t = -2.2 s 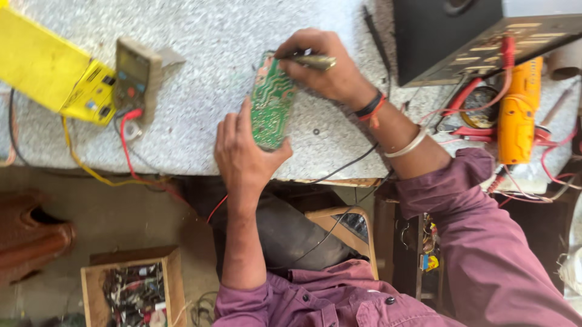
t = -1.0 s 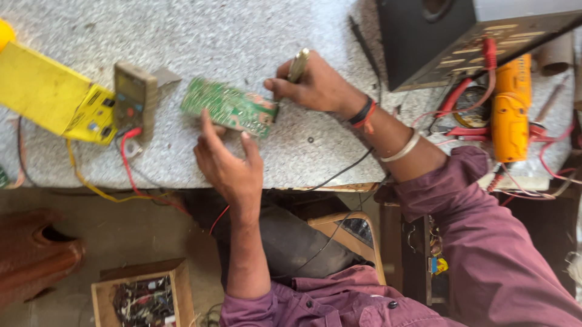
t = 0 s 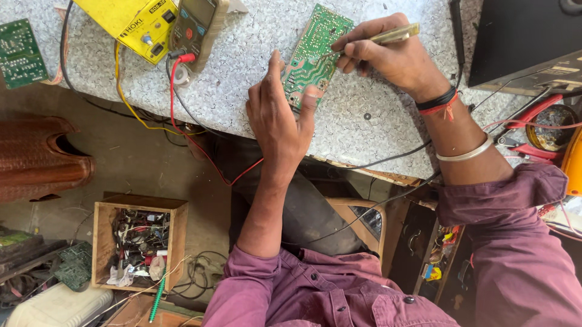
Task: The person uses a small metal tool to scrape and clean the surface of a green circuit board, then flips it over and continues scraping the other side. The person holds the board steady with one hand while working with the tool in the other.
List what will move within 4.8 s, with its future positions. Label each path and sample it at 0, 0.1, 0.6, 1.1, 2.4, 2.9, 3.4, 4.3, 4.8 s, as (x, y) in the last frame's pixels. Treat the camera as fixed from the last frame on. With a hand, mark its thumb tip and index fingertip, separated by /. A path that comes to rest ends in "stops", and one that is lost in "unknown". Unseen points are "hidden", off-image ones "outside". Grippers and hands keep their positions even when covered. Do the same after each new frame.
long green circuit board: (315, 58) (315, 60) (302, 58) (304, 62) (301, 65) (300, 65) (299, 60) stops
small screwdriver with translucent yellowish handle: (375, 41) (378, 40) (372, 50) (377, 48) (377, 50) (367, 52) stops
left hand: (316, 90)/(275, 53) (332, 101)/(277, 56) (321, 95)/(270, 57) (324, 97)/(275, 63) (321, 98)/(274, 68) (339, 114)/(301, 47) (332, 92)/(308, 37) (320, 87)/(308, 35) (323, 88)/(309, 34)
right hand: (351, 46)/(338, 48) (356, 47)/(340, 49) (345, 60)/(335, 56) (352, 55)/(339, 57) (348, 56)/(336, 59) (338, 62)/(329, 58) stops

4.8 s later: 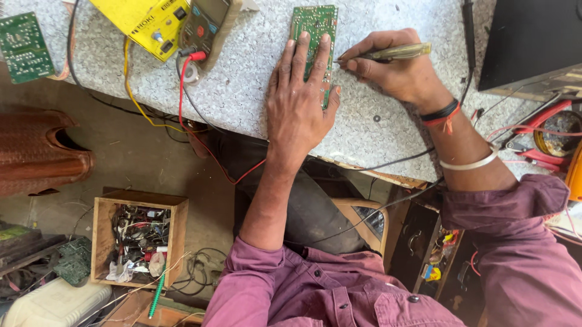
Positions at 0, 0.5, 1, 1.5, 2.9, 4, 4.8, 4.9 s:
left hand: (336, 90)/(325, 37) (349, 102)/(318, 38) (356, 102)/(324, 39) (354, 103)/(325, 40) stops
right hand: (351, 65)/(346, 57) (352, 55)/(348, 50) (354, 50)/(350, 48) (352, 58)/(347, 55) (354, 61)/(348, 57) (355, 57)/(351, 56) (353, 62)/(348, 57) (354, 62)/(348, 58)

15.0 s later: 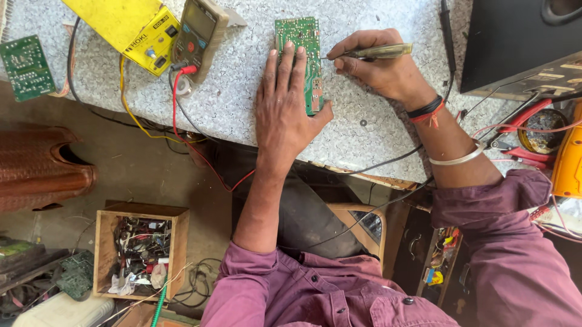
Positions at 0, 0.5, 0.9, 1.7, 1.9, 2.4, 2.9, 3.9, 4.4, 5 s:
long green circuit board: (299, 66) (300, 66) (299, 66) (299, 66) (299, 67) (299, 66) (299, 66) (298, 66) (300, 71) (311, 70)
small screwdriver with translucent yellowish handle: (368, 53) (368, 53) (367, 53) (365, 57) (366, 58) (366, 56) (364, 55) (366, 59) (377, 45) (346, 66)
left hand: (329, 103)/(299, 48) (331, 105)/(300, 48) (330, 104)/(301, 48) (328, 103)/(299, 47) (328, 105)/(299, 48) (328, 104)/(301, 48) (327, 105)/(299, 48) (326, 105)/(299, 49) (334, 118)/(297, 45) (331, 125)/(304, 56)
right hand: (337, 66)/(331, 56) (334, 66)/(331, 58) (332, 67)/(329, 59) (335, 67)/(331, 57) (337, 73)/(330, 64) (334, 67)/(330, 58) (337, 63)/(331, 56) (334, 73)/(330, 64) (346, 35)/(342, 36) (331, 66)/(336, 57)

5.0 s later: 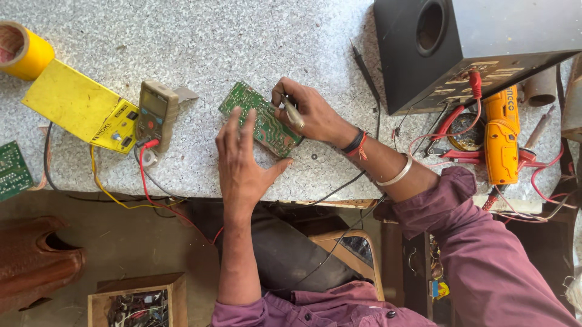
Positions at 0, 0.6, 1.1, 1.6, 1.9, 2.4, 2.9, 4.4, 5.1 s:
long green circuit board: (261, 120) (264, 125) (245, 110) (260, 97) (255, 100) (254, 102) (244, 106) (248, 128) (250, 130)
small screwdriver with translucent yellowish handle: (291, 111) (296, 111) (284, 122) (297, 103) (288, 110) (292, 112) (295, 114) (294, 96) (295, 97)
left hand: (290, 162)/(250, 110) (287, 162)/(245, 111) (254, 155)/(202, 108) (256, 158)/(233, 113) (249, 151)/(239, 120) (247, 152)/(238, 125) (245, 153)/(237, 128) (247, 144)/(233, 113) (248, 147)/(236, 115)
right hand: (278, 113)/(280, 105) (279, 111)/(282, 104) (262, 144)/(268, 105) (284, 109)/(283, 96) (273, 114)/(270, 100) (280, 110)/(273, 100) (273, 113)/(272, 105) (270, 105)/(272, 97) (277, 111)/(272, 96)

